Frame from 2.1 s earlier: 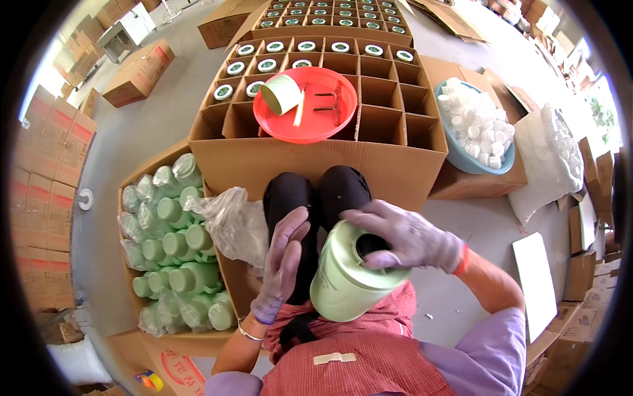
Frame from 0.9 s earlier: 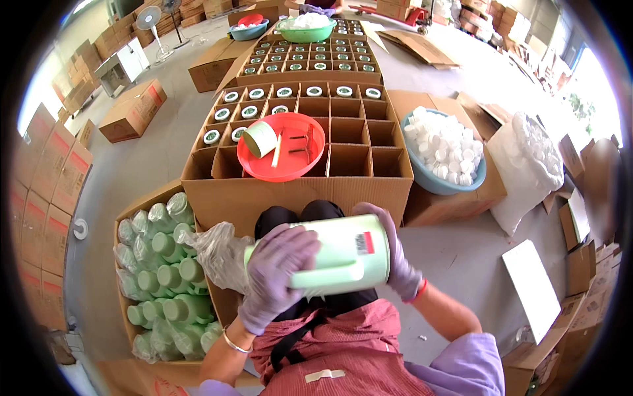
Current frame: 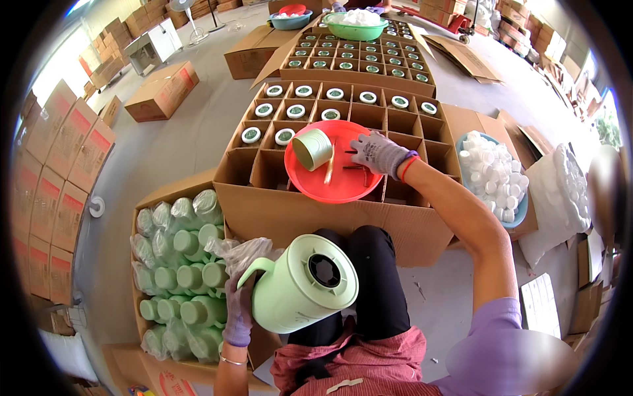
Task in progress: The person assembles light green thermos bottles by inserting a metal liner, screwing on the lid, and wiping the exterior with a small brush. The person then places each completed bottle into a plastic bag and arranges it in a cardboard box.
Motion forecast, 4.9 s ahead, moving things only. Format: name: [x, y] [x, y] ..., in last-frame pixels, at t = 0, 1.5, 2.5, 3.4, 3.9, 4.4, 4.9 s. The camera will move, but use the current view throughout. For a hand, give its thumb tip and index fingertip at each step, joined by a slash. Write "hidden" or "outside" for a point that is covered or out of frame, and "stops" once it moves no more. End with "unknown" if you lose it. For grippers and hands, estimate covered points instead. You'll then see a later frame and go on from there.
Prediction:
light green thermos body: [297, 289] [297, 291] [294, 261] [232, 232] [264, 235] [352, 317] [344, 333]
light green cup lid: [312, 149] [312, 149] [312, 149] [308, 144] [329, 223] [362, 256] [344, 290]
white stopper: hidden hidden [391, 271] [290, 201] hidden hidden hidden
clear plastic bag: [245, 253] [245, 253] [245, 253] [245, 253] [245, 253] [245, 253] [257, 264]
left hand: [259, 283]/[256, 270] [257, 282]/[258, 244] [292, 305]/[295, 297] [241, 273]/[246, 258] [259, 276]/[269, 265] [319, 314]/[328, 298] [254, 283]/[250, 285]
right hand: [366, 161]/[359, 160] [362, 167]/[359, 166] [374, 275]/[394, 263] [300, 154]/[317, 116] [331, 270]/[324, 221] [372, 238]/[347, 227] [334, 260]/[321, 251]

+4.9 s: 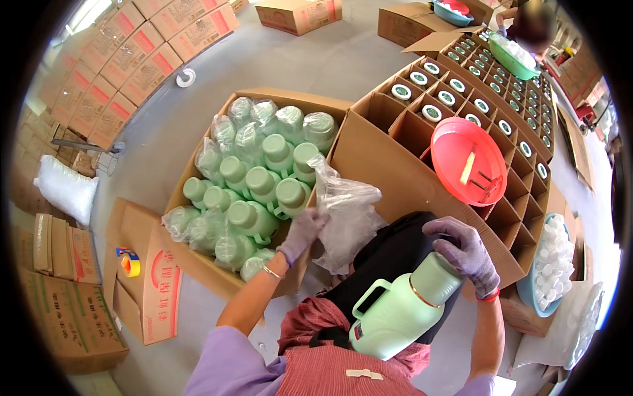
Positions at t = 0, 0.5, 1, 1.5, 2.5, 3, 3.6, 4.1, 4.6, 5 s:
light green thermos body: [399, 315] [397, 316] [397, 316] [393, 314] [234, 230] [276, 227] [276, 234] stops
light green cup lid: [436, 277] [436, 278] [436, 278] [430, 279] [278, 231] [275, 221] [276, 231] stops
clear plastic bag: [343, 206] [388, 171] [427, 195] [425, 272] [241, 234] [275, 225] [278, 235] stops
light green thermos body: [257, 224] [257, 224] [257, 224] [257, 224] [257, 224] [257, 224] [244, 208] [351, 334] [411, 322] [402, 325]
light green cup lid: [243, 216] [243, 216] [243, 216] [243, 216] [243, 216] [243, 216] [228, 197] [368, 321] [464, 140] [461, 144]
small yellow-handled knife: [468, 166] [468, 166] [468, 166] [468, 166] [468, 166] [468, 166] [468, 166] [468, 166] [468, 166] [452, 171]
left hand: [328, 221]/[320, 220] [368, 186]/[364, 161] [379, 198]/[386, 185] [346, 310]/[348, 303] [260, 260]/[260, 254] [282, 265]/[284, 254] [255, 226]/[250, 221] [319, 256]/[329, 238] [426, 268]/[441, 255] [438, 314]/[430, 279]
right hand: [437, 245]/[429, 231] [415, 182]/[416, 169] [472, 234]/[480, 219] [411, 340]/[424, 327] [312, 237]/[304, 229] [278, 256]/[280, 242] [311, 280]/[307, 254] [365, 356]/[391, 265] [454, 146]/[473, 142] [460, 158]/[467, 152]

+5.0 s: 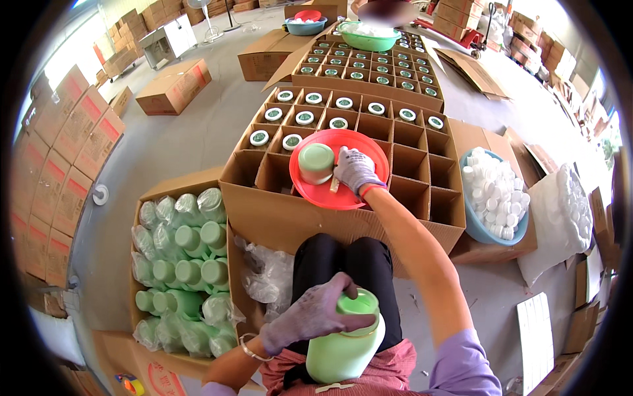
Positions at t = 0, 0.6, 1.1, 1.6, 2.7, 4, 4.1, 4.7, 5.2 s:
light green thermos body: [345, 344] [333, 354] [266, 267] [281, 264] [276, 266] [267, 260] [265, 258] [333, 329] [345, 326]
small yellow-handled knife: [336, 181] [351, 153] [359, 291] hidden [336, 357] [371, 234] [369, 216] [341, 169] [341, 169]
round green thermos base with black center: hidden hidden hidden hidden hidden hidden hidden [326, 295] [341, 290]
left hand: [369, 322]/[349, 293] [337, 345]/[329, 302] [297, 306]/[293, 260] [319, 309]/[323, 268] [309, 309]/[282, 293] [287, 296]/[238, 265] [283, 295]/[228, 262] [293, 288]/[305, 270] [282, 312]/[297, 280]
right hand: [339, 166]/[344, 155] [354, 135]/[351, 132] [355, 300]/[350, 281] [349, 295]/[354, 288] [307, 333]/[298, 342] [342, 204]/[346, 209] [343, 185]/[348, 185] [333, 319]/[335, 306] [383, 295]/[383, 267]

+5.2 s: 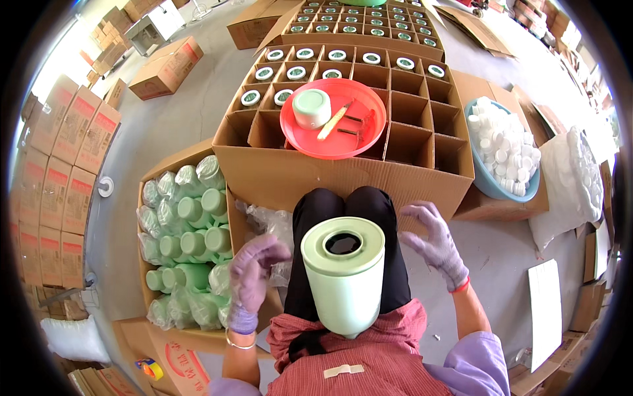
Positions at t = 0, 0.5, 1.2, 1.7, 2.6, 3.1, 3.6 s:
light green thermos body: [344, 282] [344, 282] [344, 282] [332, 280] [346, 278] [346, 278] [326, 294]
round green thermos base with black center: [342, 245] [334, 175] [365, 166] [434, 137] stops
shiny silver thermos liner: [435, 71] [435, 71] [435, 71] [435, 71] [443, 47] [329, 152] [294, 246]
left hand: [277, 270]/[293, 235] [271, 191]/[337, 171] [368, 221]/[357, 160] [340, 280]/[354, 262] [351, 191]/[354, 164] [282, 166]/[282, 144] [287, 270]/[286, 217]
right hand: [388, 248]/[387, 218] [345, 226]/[346, 180] [365, 204]/[377, 138] [426, 130]/[441, 127] [468, 53]/[473, 39] [380, 179]/[387, 134] [390, 314]/[388, 286]

